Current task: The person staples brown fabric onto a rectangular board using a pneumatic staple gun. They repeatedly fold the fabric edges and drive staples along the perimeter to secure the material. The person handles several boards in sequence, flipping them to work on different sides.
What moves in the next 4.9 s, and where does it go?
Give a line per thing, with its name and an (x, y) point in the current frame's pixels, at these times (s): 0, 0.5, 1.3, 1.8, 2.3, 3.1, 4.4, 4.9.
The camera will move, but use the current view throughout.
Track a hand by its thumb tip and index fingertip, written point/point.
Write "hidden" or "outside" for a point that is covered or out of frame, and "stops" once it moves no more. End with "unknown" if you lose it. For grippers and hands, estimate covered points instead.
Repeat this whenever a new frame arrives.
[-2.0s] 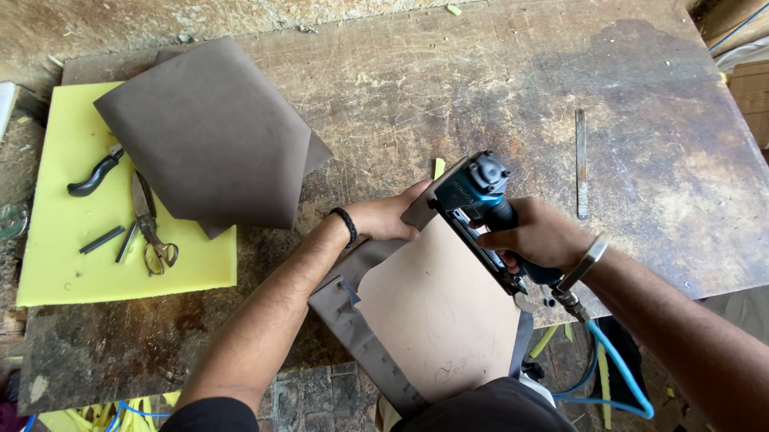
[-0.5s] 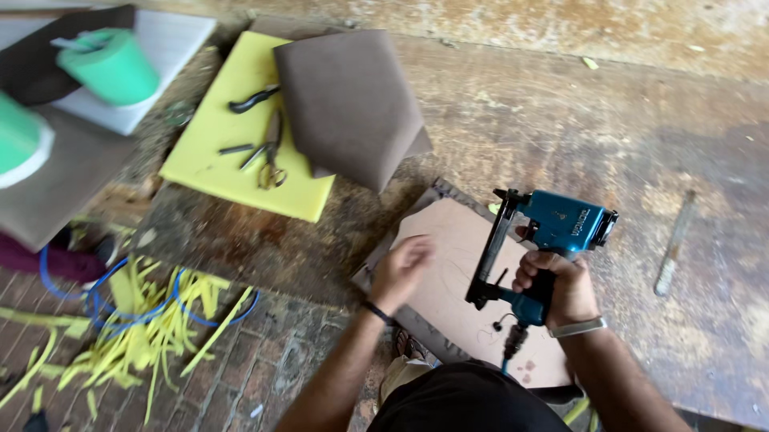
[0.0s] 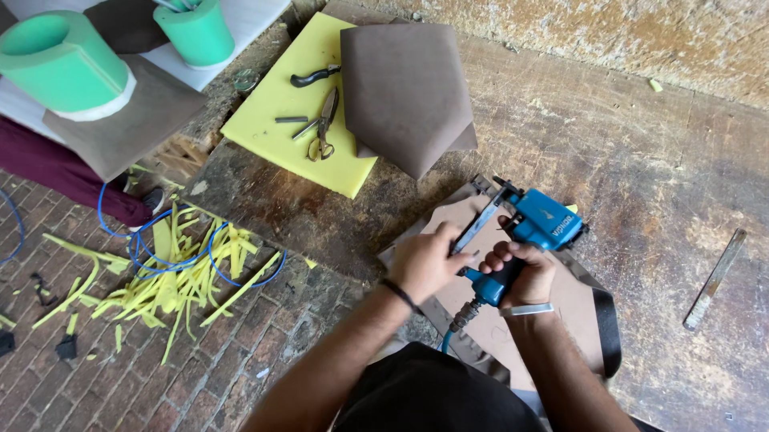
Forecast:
blue pneumatic staple gun with air hose: (519, 234) (494, 199) (472, 217) (543, 287) (627, 319) (573, 266) outside outside
board with partly stapled brown fabric: (511, 300) (511, 300) (511, 300) (511, 300) (511, 300) (511, 300) (502, 238) (518, 235)
strip of staples: (291, 119) (291, 119) (424, 117) hidden hidden hidden hidden hidden
left hand: (470, 257)/(455, 235) (319, 154)/(317, 144) (425, 152)/(430, 156) (506, 250)/(525, 242) (514, 243)/(519, 263) (525, 266)/(524, 268) (489, 312)/(529, 292) (503, 303)/(539, 279)
right hand: (512, 245)/(501, 225) (500, 207)/(495, 190) (472, 223)/(484, 207) (533, 300)/(544, 274) (621, 326)/(621, 298) (571, 301)/(601, 263) outside outside

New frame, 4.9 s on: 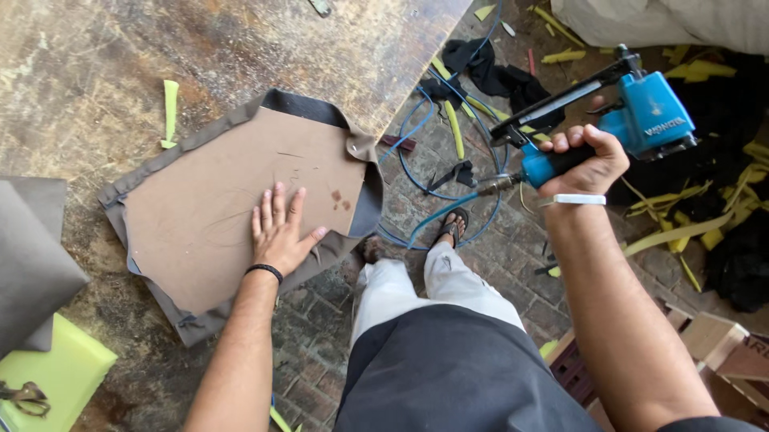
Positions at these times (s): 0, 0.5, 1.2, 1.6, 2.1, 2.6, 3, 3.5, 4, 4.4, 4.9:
blue pneumatic staple gun with air hose: (607, 120) (641, 135) (687, 136) (675, 121) (640, 129) (617, 115) (613, 122) (644, 94) (431, 145) (254, 206) (267, 175)
board with partly stapled brown fabric: (240, 210) (248, 211) (248, 213) (255, 196) (254, 231) (254, 231) (254, 231) (254, 231) (254, 231) (256, 232) (282, 202)
left hand: (323, 228)/(299, 185) (335, 219)/(307, 177) (340, 217)/(306, 177) (337, 203)/(309, 168) (382, 241)/(382, 240) (390, 265)/(384, 260) (389, 257)/(388, 255) (396, 241)/(395, 239) (377, 267)/(375, 256) (210, 344)/(205, 338) (179, 306)/(171, 297)
right hand: (592, 124)/(597, 99) (630, 126)/(636, 101) (689, 124)/(692, 110) (701, 115)/(698, 105) (650, 128)/(646, 117) (616, 101)/(610, 90) (609, 115)/(602, 98) (647, 92)/(651, 57) (455, 166)/(419, 130) (274, 237)/(236, 204) (186, 277)/(199, 259)

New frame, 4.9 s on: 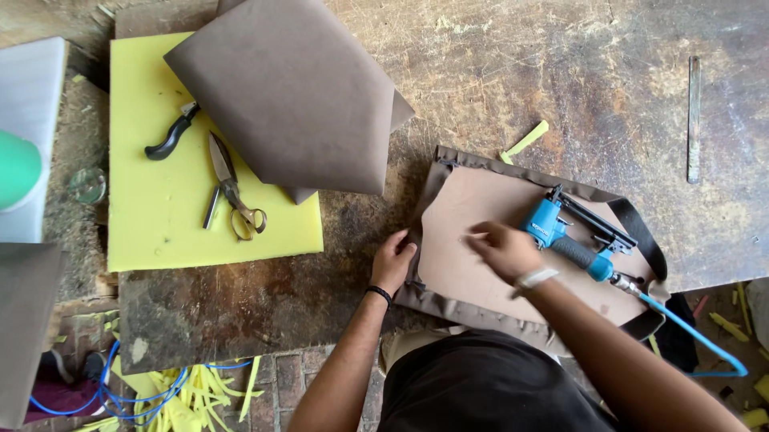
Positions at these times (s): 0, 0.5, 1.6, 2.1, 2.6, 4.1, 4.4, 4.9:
blue pneumatic staple gun with air hose: (574, 234) (574, 234) (556, 209) (470, 158) (459, 183) (468, 201) (461, 209) (641, 180)
board with partly stapled brown fabric: (523, 246) (512, 250) (515, 252) (522, 258) (519, 247) (532, 222) (538, 224) (525, 241)
left hand: (415, 243)/(408, 227) (411, 233)/(430, 238) (445, 208)/(433, 169) (445, 209)/(429, 166) (429, 225)/(421, 206) (435, 275)/(427, 231) (439, 273)/(431, 230) (431, 236)/(420, 207)
right hand: (470, 243)/(477, 236) (425, 209)/(431, 229) (545, 237)/(565, 201) (470, 175)/(481, 179) (459, 203)/(470, 204) (465, 220)/(476, 224) (460, 227)/(474, 232) (627, 200)/(644, 165)

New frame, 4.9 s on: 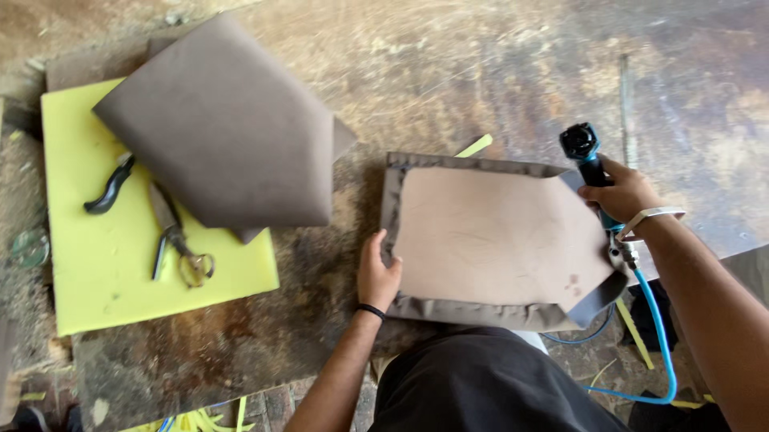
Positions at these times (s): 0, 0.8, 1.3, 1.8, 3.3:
blue pneumatic staple gun with air hose: (591, 170) (631, 194) (631, 194) (631, 194) (662, 167)
board with partly stapled brown fabric: (495, 242) (467, 244) (567, 201) (546, 212) (539, 204)
left hand: (395, 256)/(380, 229) (500, 190)/(476, 156) (488, 255)/(446, 229) (551, 84)/(516, 73) (542, 119)/(511, 104)
right hand: (580, 193)/(591, 156) (566, 235)/(581, 231) (625, 84)/(635, 22) (583, 70)/(589, 47) (627, 185)/(619, 178)

